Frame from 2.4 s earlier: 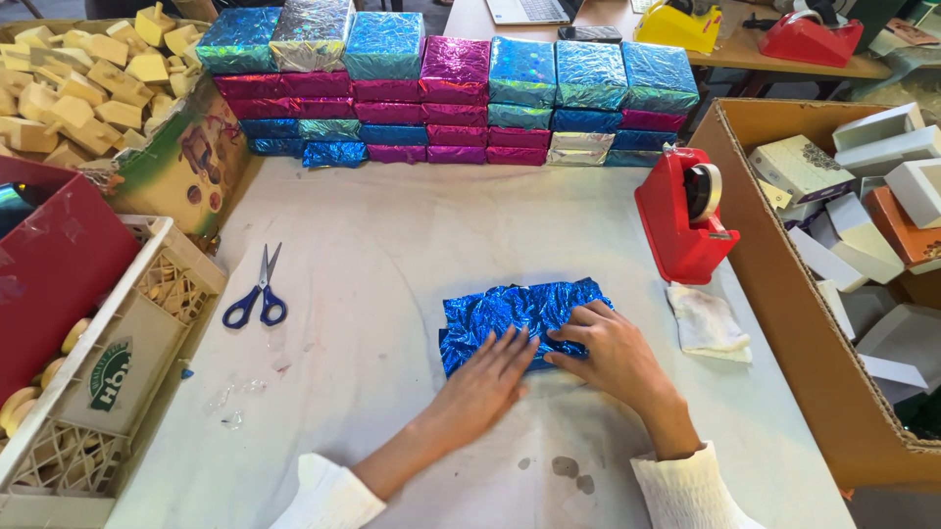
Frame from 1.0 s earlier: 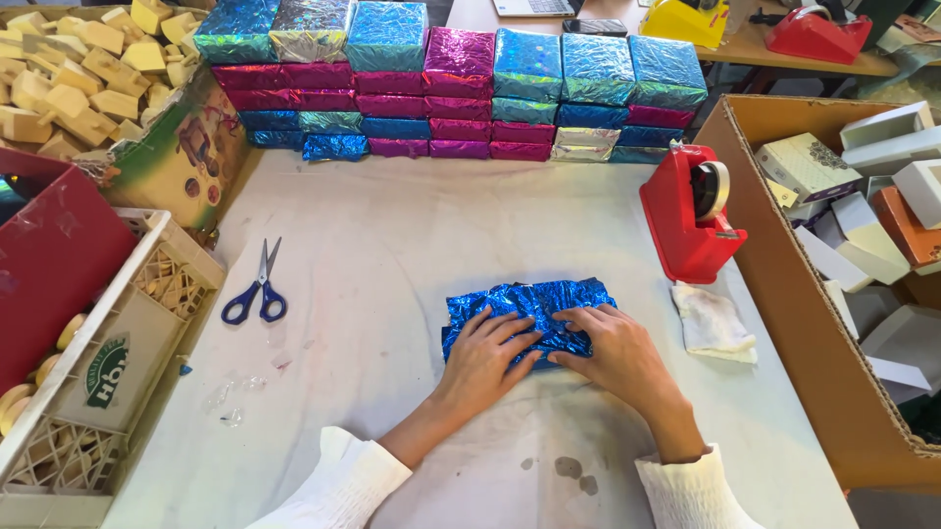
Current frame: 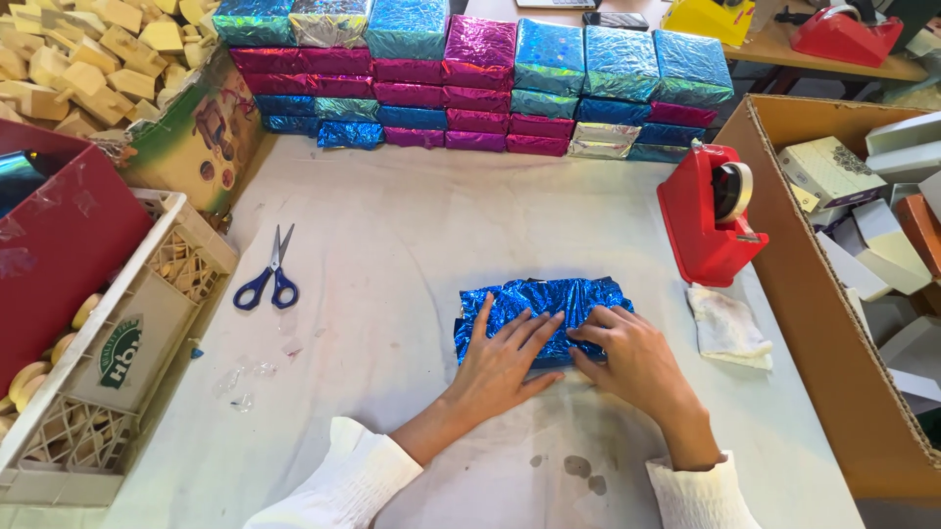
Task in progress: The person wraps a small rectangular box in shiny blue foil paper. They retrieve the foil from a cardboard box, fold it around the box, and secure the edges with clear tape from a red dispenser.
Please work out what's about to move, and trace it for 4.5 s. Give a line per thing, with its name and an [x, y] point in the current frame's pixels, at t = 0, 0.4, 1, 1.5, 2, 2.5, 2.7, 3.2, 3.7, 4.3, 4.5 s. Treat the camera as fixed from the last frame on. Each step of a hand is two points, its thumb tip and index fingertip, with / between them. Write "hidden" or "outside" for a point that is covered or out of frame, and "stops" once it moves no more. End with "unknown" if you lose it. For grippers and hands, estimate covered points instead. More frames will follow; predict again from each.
left hand: [563, 377]/[558, 316] [517, 314]/[501, 281] [479, 325]/[454, 262] [567, 369]/[564, 320] [565, 361]/[565, 325] stops
right hand: [574, 354]/[576, 341] [573, 359]/[576, 339] [574, 358]/[575, 340] [574, 355]/[580, 341] [572, 355]/[578, 337] [775, 225]/[778, 216] [755, 228]/[796, 211] [760, 213]/[750, 225] [753, 225]/[756, 230] [761, 245]/[759, 239] [757, 249]/[755, 247]

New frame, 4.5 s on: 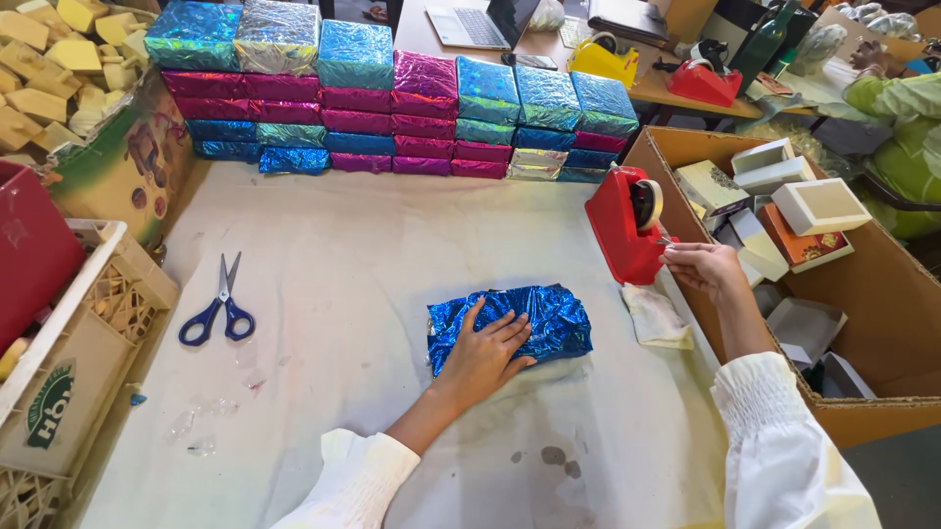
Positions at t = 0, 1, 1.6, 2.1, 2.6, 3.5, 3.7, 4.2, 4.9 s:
strip of clear tape: [665, 237] [661, 261] [647, 279] [534, 303] [526, 311] [534, 318] hidden hidden hidden
right hand: [673, 249]/[670, 247] [661, 266]/[680, 260] [654, 279]/[668, 270] [535, 311]/[532, 293] [519, 318]/[527, 295] [557, 318]/[534, 312] [562, 318]/[533, 309] [581, 315]/[542, 307] [655, 225]/[655, 234]

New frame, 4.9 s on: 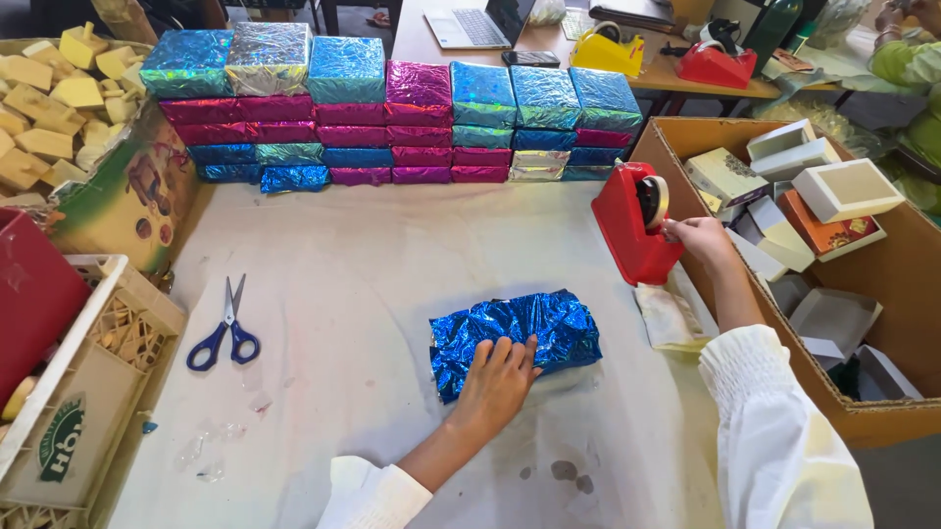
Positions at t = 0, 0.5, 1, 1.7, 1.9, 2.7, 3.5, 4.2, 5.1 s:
strip of clear tape: [665, 222] [678, 214] [670, 233] [676, 246] [678, 249] [672, 252] [536, 329] [534, 344] [530, 337]
left hand: [538, 372]/[533, 335] [539, 372]/[534, 336] [537, 373]/[531, 337] [537, 375]/[529, 339] [534, 376]/[526, 340] [532, 379]/[522, 343] [527, 373]/[520, 336] [514, 380]/[527, 354] [527, 362]/[515, 339]
right hand: [665, 222]/[666, 231] [690, 224]/[688, 216] [684, 246]/[710, 238] [678, 257]/[702, 258] [678, 258]/[706, 257] [671, 254]/[700, 258] [550, 320]/[560, 309] [538, 343]/[543, 329] [531, 346]/[536, 325]

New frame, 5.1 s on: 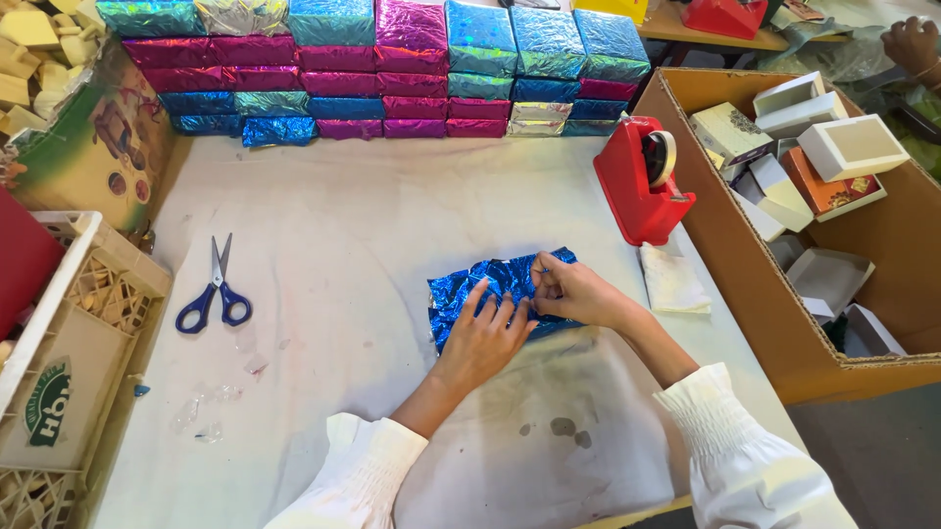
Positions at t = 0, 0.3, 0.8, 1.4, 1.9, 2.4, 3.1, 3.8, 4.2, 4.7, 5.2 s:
box wrapped in shiny blue foil: [509, 300] [507, 303] [508, 303] [507, 305] [508, 310] [508, 305] [509, 303] [514, 307] [508, 316] [493, 279] [515, 288]
left hand: [531, 323]/[518, 300] [526, 332]/[520, 301] [515, 333]/[518, 304] [511, 331]/[517, 303] [522, 336]/[510, 299] [498, 325]/[483, 329] [498, 353]/[490, 271] [461, 289]/[460, 273] [457, 287]/[457, 301] [460, 290]/[447, 270] [491, 317]/[460, 264]
right hand: [534, 307]/[540, 286] [533, 308]/[541, 285] [534, 307]/[540, 286] [541, 305]/[570, 295] [549, 265]/[570, 268] [542, 310]/[542, 274] [696, 177]/[708, 170] [627, 251]/[617, 259] [557, 324]/[551, 312] [530, 277]/[525, 247] [536, 310]/[545, 255]

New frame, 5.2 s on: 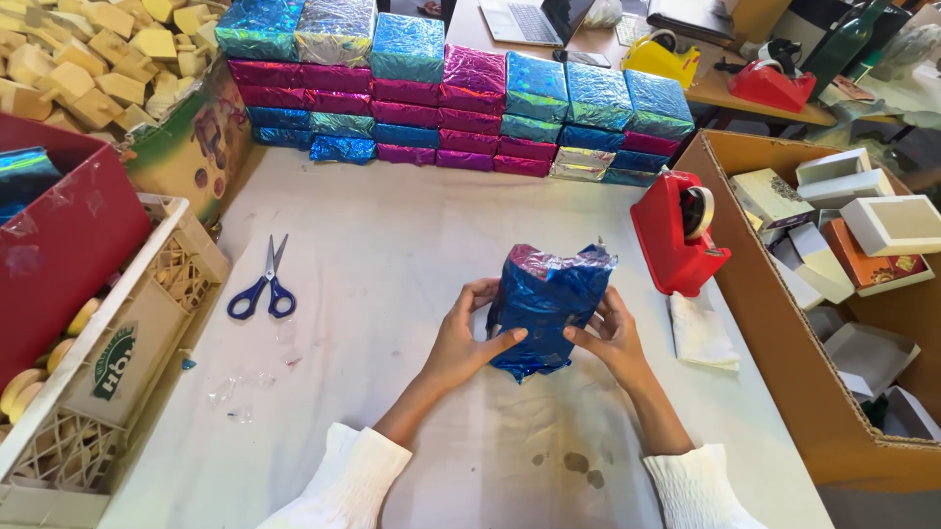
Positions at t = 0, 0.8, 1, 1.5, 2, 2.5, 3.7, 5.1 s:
box wrapped in shiny blue foil: [548, 310] [553, 340] [557, 343] [550, 333] [547, 331] [552, 331] [558, 330] [545, 317]
left hand: [523, 333]/[499, 281] [539, 336]/[534, 318] [532, 342]/[499, 289] [512, 324]/[503, 305] [499, 290]/[495, 275] [555, 297]/[551, 287] [579, 329]/[565, 301] [595, 331]/[622, 292]
right hand: [566, 333]/[579, 283] [570, 338]/[576, 316] [590, 362]/[621, 299] [606, 341]/[605, 296] [597, 348]/[600, 300] [604, 350]/[596, 304] [596, 341]/[602, 297] [597, 336]/[598, 295]

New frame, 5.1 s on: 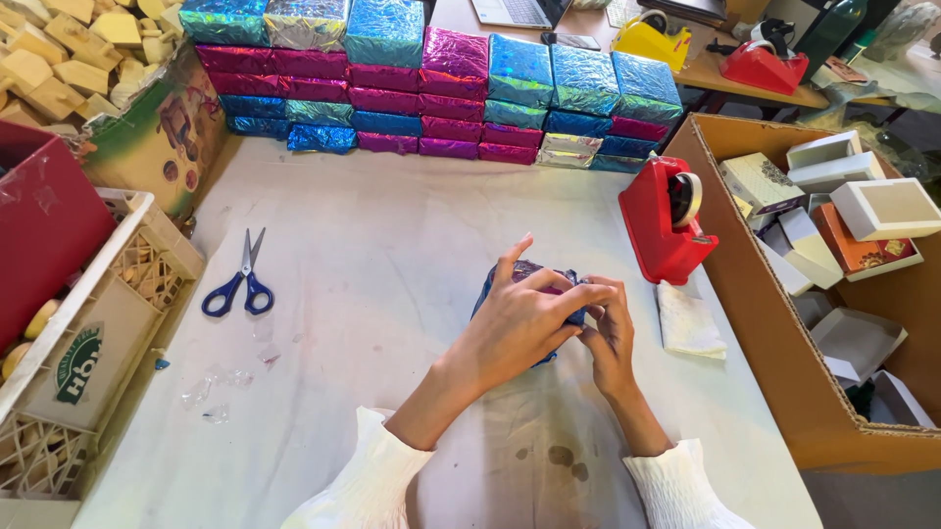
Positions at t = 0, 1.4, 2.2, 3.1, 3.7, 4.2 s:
left hand: [580, 328]/[608, 288] [512, 291]/[496, 269] [524, 284]/[535, 264] [545, 330]/[525, 261] [501, 332]/[501, 294] [524, 332]/[547, 264]
right hand: [584, 332]/[584, 289] [579, 324]/[571, 307] [544, 367]/[563, 303] [563, 317]/[577, 319] [562, 317]/[566, 311] [560, 322]/[566, 312]

